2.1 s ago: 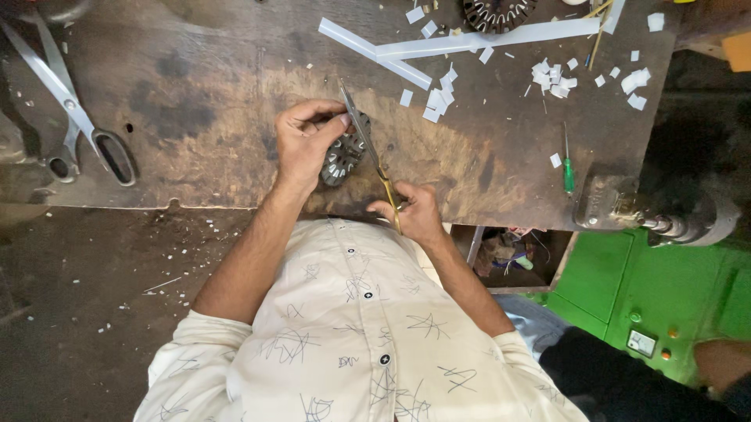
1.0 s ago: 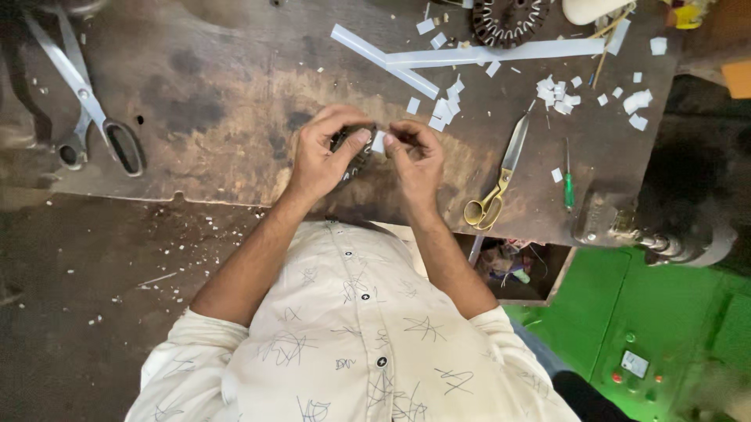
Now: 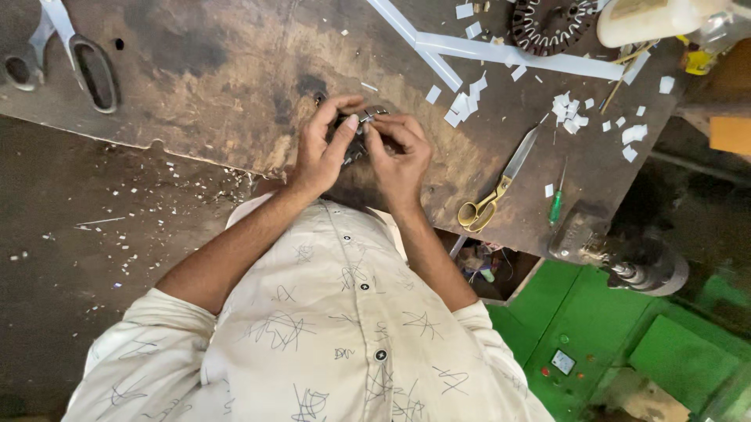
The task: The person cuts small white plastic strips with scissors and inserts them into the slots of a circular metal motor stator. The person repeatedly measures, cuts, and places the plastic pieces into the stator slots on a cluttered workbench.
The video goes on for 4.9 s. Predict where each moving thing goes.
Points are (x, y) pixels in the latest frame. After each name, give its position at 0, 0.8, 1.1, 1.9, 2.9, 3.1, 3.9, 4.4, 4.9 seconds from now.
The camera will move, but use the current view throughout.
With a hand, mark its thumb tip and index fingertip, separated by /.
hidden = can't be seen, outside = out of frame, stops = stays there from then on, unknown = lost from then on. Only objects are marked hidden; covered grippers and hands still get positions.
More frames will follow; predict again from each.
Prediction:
gold-handled scissors: (505, 182) (505, 182) (505, 182) (505, 182) (505, 182) (505, 182) (495, 186) (472, 195) (391, 170)
metal motor stator with shaft: (356, 135) (342, 121) (343, 125) (362, 150) (520, 196) (570, 236) (633, 262) stops
small white plastic piece: (364, 118) hidden hidden hidden (395, 126) (404, 140) (401, 102) (440, 117) (470, 143)
left hand: (354, 119)/(357, 99) (366, 133)/(347, 93) (372, 140)/(358, 106) (390, 163)/(390, 130) (391, 113)/(393, 84) (397, 125)/(403, 106) (399, 102)/(402, 87) (442, 128)/(444, 100) (469, 147)/(479, 126)
right hand: (370, 130)/(376, 124) (389, 118)/(392, 101) (389, 131)/(387, 119) (402, 156)/(402, 144) (404, 120)/(408, 117) (413, 140)/(414, 140) (485, 228)/(512, 207) (483, 224)/(473, 237) (412, 251)/(427, 236)

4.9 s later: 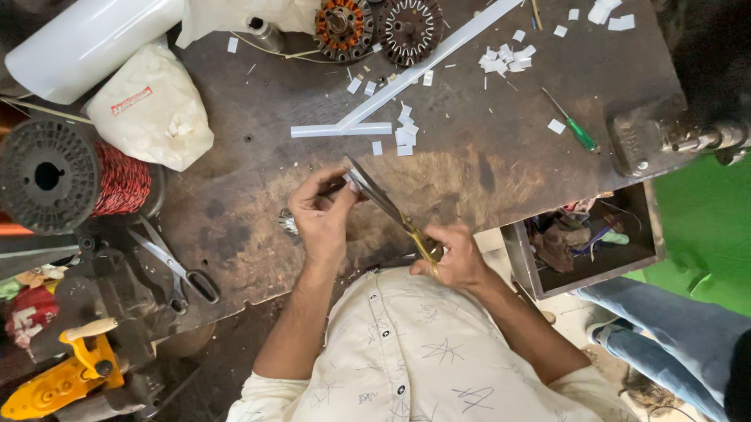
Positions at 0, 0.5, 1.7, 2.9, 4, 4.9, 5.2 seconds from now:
gold-handled scissors: (399, 218) (394, 227) (393, 226) (393, 228) (387, 228) (502, 155) (502, 155)
small white plastic piece: (351, 181) (341, 193) (344, 194) (344, 191) (345, 197) (383, 235) (389, 215)
left hand: (353, 183)/(346, 167) (343, 198)/(336, 186) (348, 202)/(342, 189) (347, 198)/(339, 183) (348, 199)/(341, 188) (380, 243)/(377, 226) (265, 219)/(247, 201)
right hand: (411, 273)/(431, 251) (397, 273)/(418, 248) (397, 261)/(418, 253) (403, 271)/(421, 252) (400, 266)/(421, 253) (386, 233)/(384, 222) (394, 225)/(394, 217)

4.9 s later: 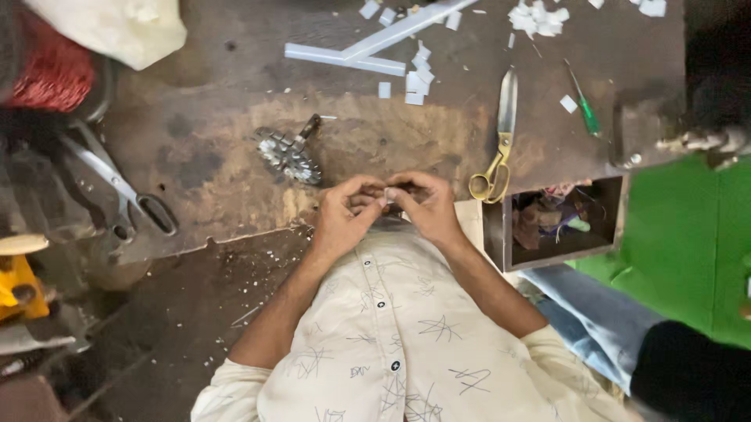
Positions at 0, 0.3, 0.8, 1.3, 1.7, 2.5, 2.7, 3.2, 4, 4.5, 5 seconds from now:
metal motor stator with shaft: (289, 156) (289, 156) (329, 145) (325, 146) (326, 144) (336, 156) (335, 157) (338, 159) (339, 157) (326, 144) (316, 142)
small white plastic piece: (388, 195) (396, 174) (351, 152) (330, 129) (344, 137) hidden hidden hidden hidden hidden (326, 127)
left hand: (386, 202)/(386, 184) (259, 149)/(238, 123) (303, 138)/(312, 123) (304, 139)/(308, 118) (330, 148)/(307, 119) (335, 158)/(313, 129) (334, 152)/(316, 132) (339, 156)/(320, 131) (350, 159)/(324, 130) (329, 150)/(299, 116) (311, 136)/(286, 108)
right hand: (391, 193)/(391, 180) (399, 185)/(401, 177) (355, 158)/(355, 158) (332, 129)/(337, 136) (346, 131)/(342, 117) (359, 142)/(356, 133) (359, 145)/(358, 135) (362, 143)/(362, 135) (364, 143)/(365, 135) (351, 126)/(348, 120) (332, 128)/(336, 124)

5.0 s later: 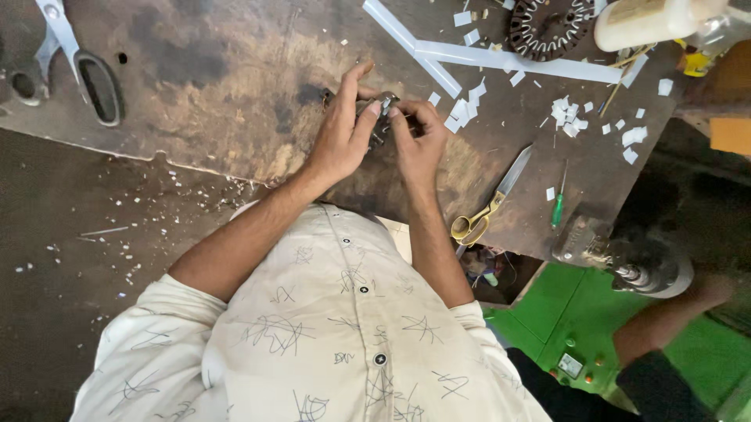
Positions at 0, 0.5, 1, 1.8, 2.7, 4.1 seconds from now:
gold-handled scissors: (498, 199) (498, 199) (498, 199) (498, 199) (498, 199) (505, 178)
metal motor stator with shaft: (379, 120) (371, 125) (362, 132) (292, 93) stops
small white plastic piece: (386, 105) (396, 113) (513, 189) (328, 111) (323, 141) (376, 186)
long white plastic strip: (519, 62) (519, 62) (519, 62) (519, 62) (531, 73) (453, 138)
left hand: (374, 108)/(365, 63) (373, 103)/(372, 64) (360, 116)/(359, 85) (325, 116)/(324, 111) (318, 144)/(322, 130) (375, 190)/(370, 182)
right hand: (392, 111)/(396, 108) (405, 110)/(407, 112) (524, 198)/(529, 196) (440, 59)/(440, 37) (465, 79)/(456, 68) (495, 217)/(514, 198)

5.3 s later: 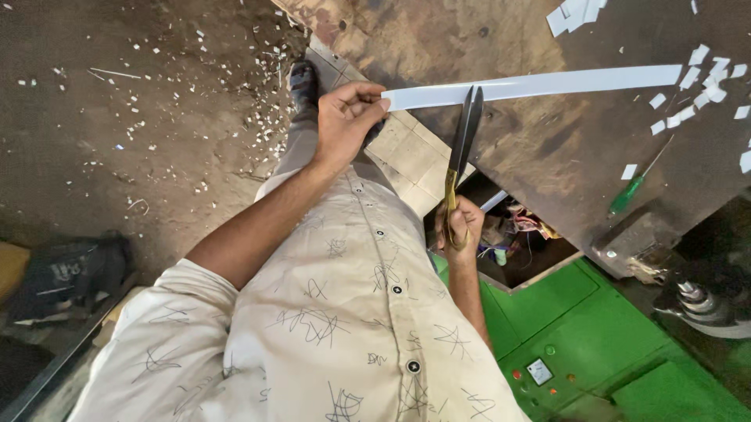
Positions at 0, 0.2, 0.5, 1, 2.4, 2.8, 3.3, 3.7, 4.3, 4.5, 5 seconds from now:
gold-handled scissors: (454, 164) (453, 166) (452, 164) (446, 177) (416, 160) (429, 158) (425, 153) (421, 155) (422, 174) (419, 185) (411, 164)
small white plastic piece: (386, 101) (386, 99) (390, 99) (392, 94) (393, 85) (384, 91) (374, 98) (369, 93) stops
long white plastic strip: (530, 86) (535, 83) (541, 80) (542, 77) (543, 57) (536, 61) (535, 61) (528, 62) (525, 57) (526, 59) (529, 52)
left hand: (385, 103)/(384, 90) (385, 103)/(383, 90) (389, 103)/(387, 90) (387, 97)/(387, 86) (392, 85)/(391, 73) (370, 107)/(384, 95) (372, 100)/(374, 91) (387, 96)/(383, 82) stops
right hand: (460, 211)/(441, 212) (457, 208)/(440, 209) (457, 206)/(438, 206) (451, 222)/(434, 221) (405, 198)/(412, 209) (419, 191)/(424, 207) (416, 189)/(421, 204) (411, 192)/(417, 205) (423, 211)/(426, 224) (425, 220)/(430, 232) (420, 203)/(416, 212)

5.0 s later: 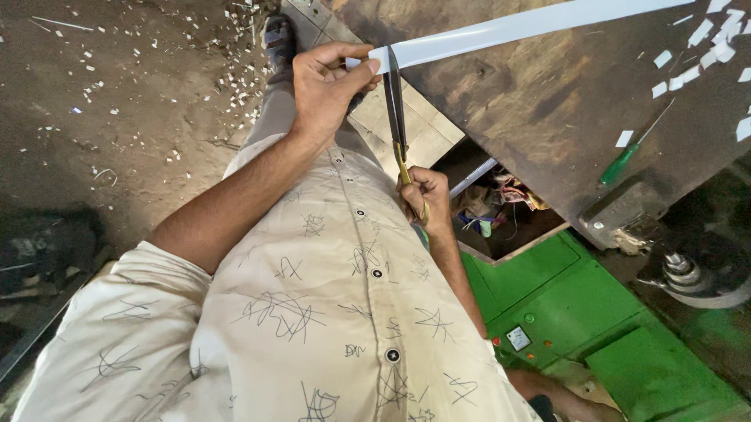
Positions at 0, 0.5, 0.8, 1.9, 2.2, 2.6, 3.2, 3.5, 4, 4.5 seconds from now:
gold-handled scissors: (398, 143) (394, 142) (395, 141) (407, 138) (409, 150) (410, 172) (398, 147) (399, 143) (420, 136) (419, 135)
small white plastic piece: (352, 62) (351, 61) (349, 59) (342, 73) (337, 74) (341, 74) (340, 74) (340, 71) (353, 67) (341, 78)
long white plastic strip: (532, 22) (527, 22) (527, 23) (527, 30) (524, 28) (522, 31) (518, 32) (519, 29) (535, 30) (534, 25)
small white plastic square: hidden hidden hidden (358, 69) (351, 67) (353, 70) (352, 72) (352, 69) (382, 68) (367, 75)
left hand: (374, 63)/(374, 50) (371, 62)/(372, 49) (371, 62)/(369, 50) (376, 71)/(373, 59) (372, 71)/(368, 56) (374, 73)/(372, 60) (375, 72)/(372, 64) stops
right hand: (405, 186)/(400, 194) (384, 186)/(398, 193) (386, 182)/(397, 192) (398, 175)/(406, 193) (402, 187)/(408, 201) (422, 213)/(415, 219) (402, 186)/(403, 197) (391, 188)/(404, 196) (408, 180)/(413, 192) (416, 173)/(420, 191)

